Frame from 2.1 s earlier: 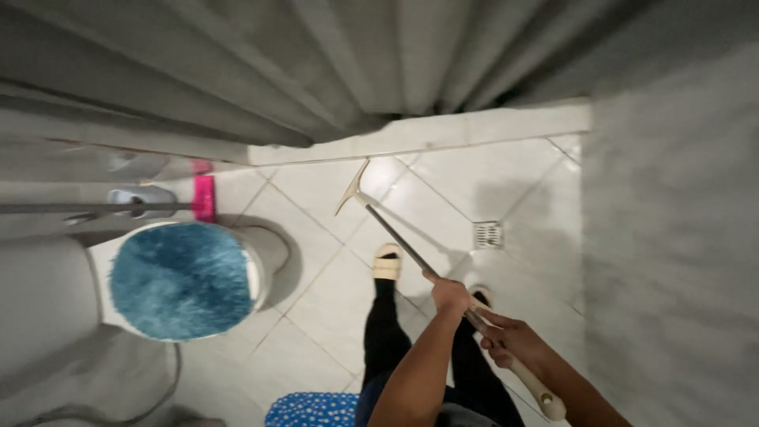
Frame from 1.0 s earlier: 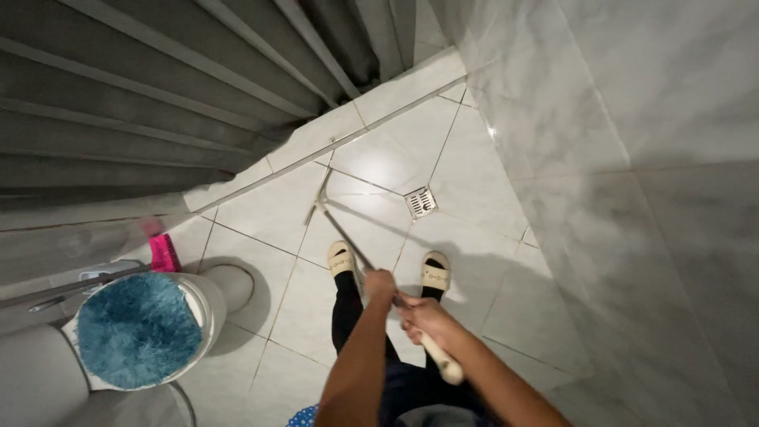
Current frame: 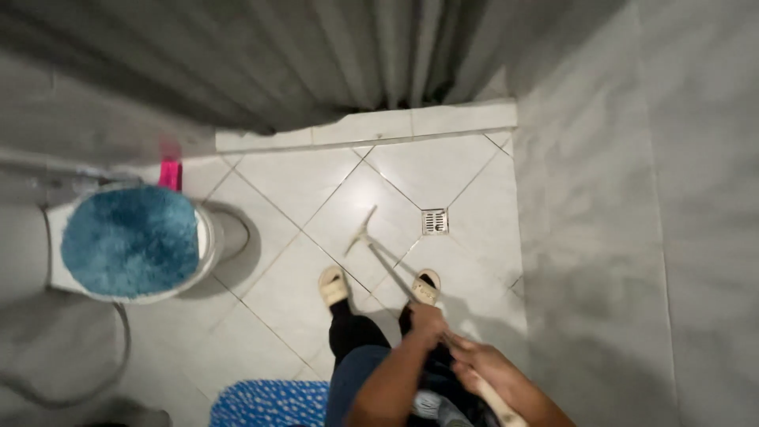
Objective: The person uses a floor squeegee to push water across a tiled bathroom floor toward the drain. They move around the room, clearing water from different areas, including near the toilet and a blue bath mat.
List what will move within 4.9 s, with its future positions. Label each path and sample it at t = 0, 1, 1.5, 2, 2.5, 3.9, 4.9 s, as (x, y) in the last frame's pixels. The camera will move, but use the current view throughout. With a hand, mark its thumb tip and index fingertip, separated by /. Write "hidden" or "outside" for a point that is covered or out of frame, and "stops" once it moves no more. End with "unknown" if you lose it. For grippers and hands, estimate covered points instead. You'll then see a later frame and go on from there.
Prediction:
long-handled floor squeegee: (407, 292) (111, 371) outside outside outside outside (291, 307)
left hand: (440, 308)/(425, 300) outside outside outside outside (39, 369)/(42, 368) (359, 331)/(358, 324)
right hand: (463, 349)/(454, 337) (203, 305)/(195, 314) (58, 415)/outside outside outside outside (296, 365)/(311, 370)

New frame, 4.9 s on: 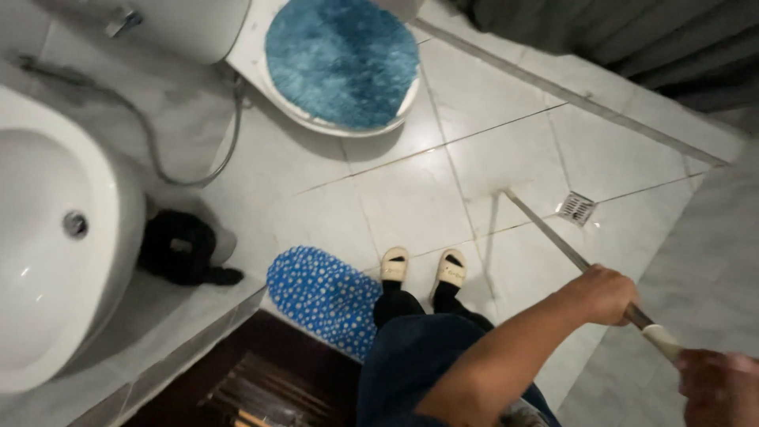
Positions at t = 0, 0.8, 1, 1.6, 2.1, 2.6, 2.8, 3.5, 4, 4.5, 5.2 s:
long-handled floor squeegee: (574, 257) (274, 233) (282, 231) (499, 267) (628, 302) (499, 290) (492, 296) (727, 298) (758, 307) (699, 309) outside
left hand: (620, 322)/(613, 313) (328, 250)/(324, 251) (337, 253)/(335, 252) (566, 310)/(561, 310) (725, 354)/(691, 350) (532, 298)/(525, 299) (530, 301)/(531, 303) outside outside (726, 311)/(731, 308) outside
right hand: (662, 338)/(651, 348) (322, 265)/(311, 251) (343, 264)/(329, 257) (637, 344)/(627, 343) outside (573, 308)/(570, 291) (570, 308)/(566, 324) outside outside outside outside

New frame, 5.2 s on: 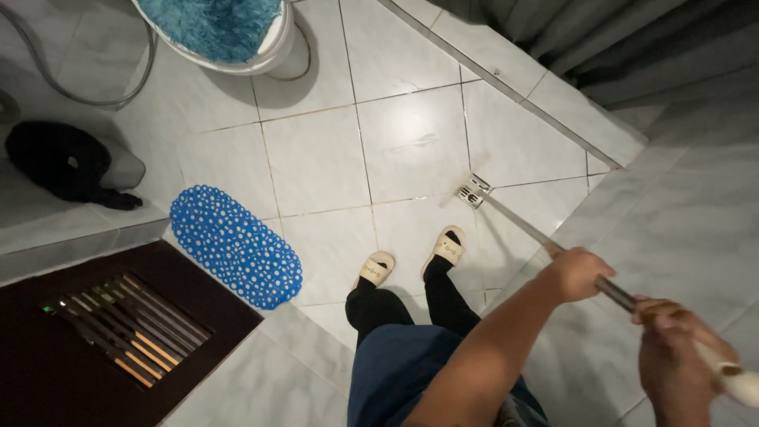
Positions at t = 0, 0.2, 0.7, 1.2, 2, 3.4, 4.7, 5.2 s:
long-handled floor squeegee: (550, 244) (545, 237) (502, 235) (509, 219) (240, 213) (326, 226) (404, 230) (424, 233)
left hand: (595, 284)/(604, 279) (584, 273)/(582, 274) (543, 263)/(540, 264) (555, 251)/(548, 252) (288, 233)/(288, 227) (322, 214)/(321, 210) (416, 235)/(411, 228) (431, 235)/(429, 231)
right hand: (660, 324)/(653, 343) (670, 312)/(663, 341) (607, 301)/(599, 309) (609, 264)/(605, 292) (255, 228)/(253, 230) (327, 224)/(324, 220) unknown

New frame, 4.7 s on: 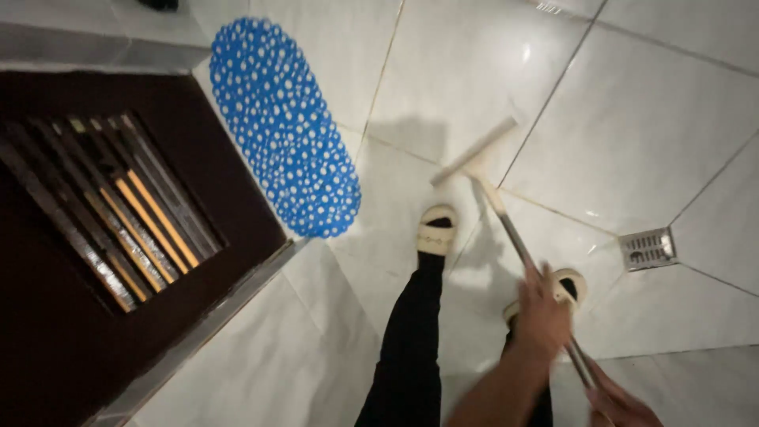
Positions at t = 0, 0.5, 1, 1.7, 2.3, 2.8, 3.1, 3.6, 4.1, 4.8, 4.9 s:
long-handled floor squeegee: (534, 273) (585, 308) (649, 318) (704, 393) (629, 395) (535, 333) (546, 355) (554, 334) (577, 327) (442, 223) (434, 216)
left hand: (556, 292)/(547, 273) (589, 309)/(583, 296) (674, 338)/(652, 310) (670, 400)/(690, 359) outside (479, 377)/(465, 403) (486, 390)/(469, 421) (480, 370)/(470, 390) (504, 359)/(487, 376) (382, 246)/(374, 251) (359, 237)/(349, 242)

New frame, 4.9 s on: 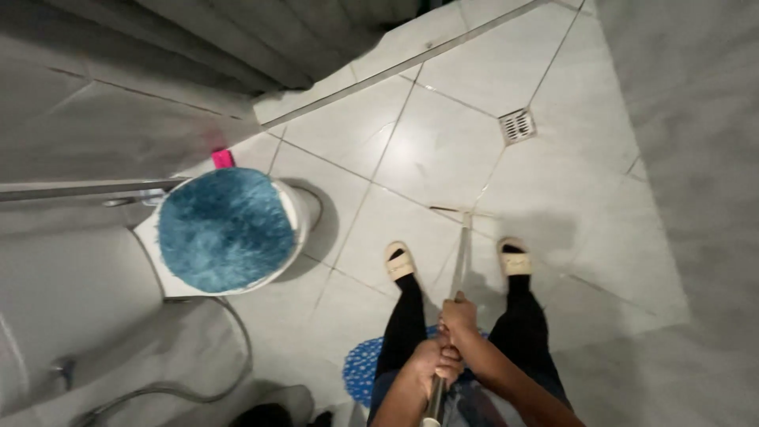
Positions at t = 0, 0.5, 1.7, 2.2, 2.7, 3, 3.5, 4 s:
long-handled floor squeegee: (457, 288) (446, 259) (445, 268) (468, 204) (340, 270) (363, 230) (296, 254) (356, 218)
left hand: (451, 339)/(449, 346) (437, 309)/(436, 319) (430, 329)/(438, 320) (446, 254)/(454, 243) (301, 333)/(315, 315) (323, 270)/(336, 260) (261, 299)/(274, 289) (326, 278)/(339, 287)
right hand: (449, 302)/(454, 292) (439, 274)/(440, 267) (439, 278)/(441, 270) (454, 215)/(456, 212) (332, 280)/(335, 273) (362, 236)/(356, 237) (298, 260)/(301, 258) (346, 232)/(356, 218)

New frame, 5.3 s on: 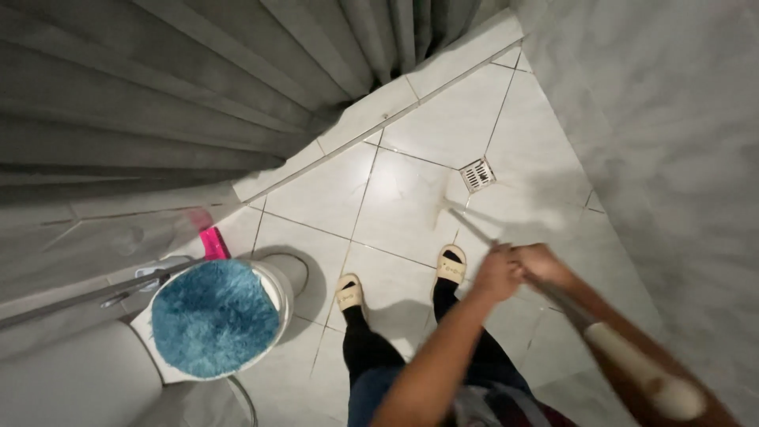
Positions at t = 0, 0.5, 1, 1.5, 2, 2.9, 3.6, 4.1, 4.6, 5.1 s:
long-handled floor squeegee: (498, 248) (345, 230) (278, 234) (385, 190) (539, 138) (472, 270) (568, 175) (514, 241) (542, 216) (523, 242)
left hand: (519, 267)/(514, 248) (384, 238)/(378, 223) (319, 213)/(317, 213) (425, 171)/(426, 169) (591, 125)/(586, 127) (511, 234)/(510, 236) (626, 154)/(617, 149) (554, 213)/(554, 210) (588, 188)/(590, 188) (564, 210)/(569, 212)
right hand: (508, 252)/(506, 257) (381, 223)/(375, 229) (284, 216)/(272, 224) (436, 167)/(446, 177) (675, 91)/(683, 107) (559, 246)/(561, 252) (740, 120)/(746, 133) (631, 229)/(649, 226) (689, 211)/(720, 204) (651, 243)/(677, 233)

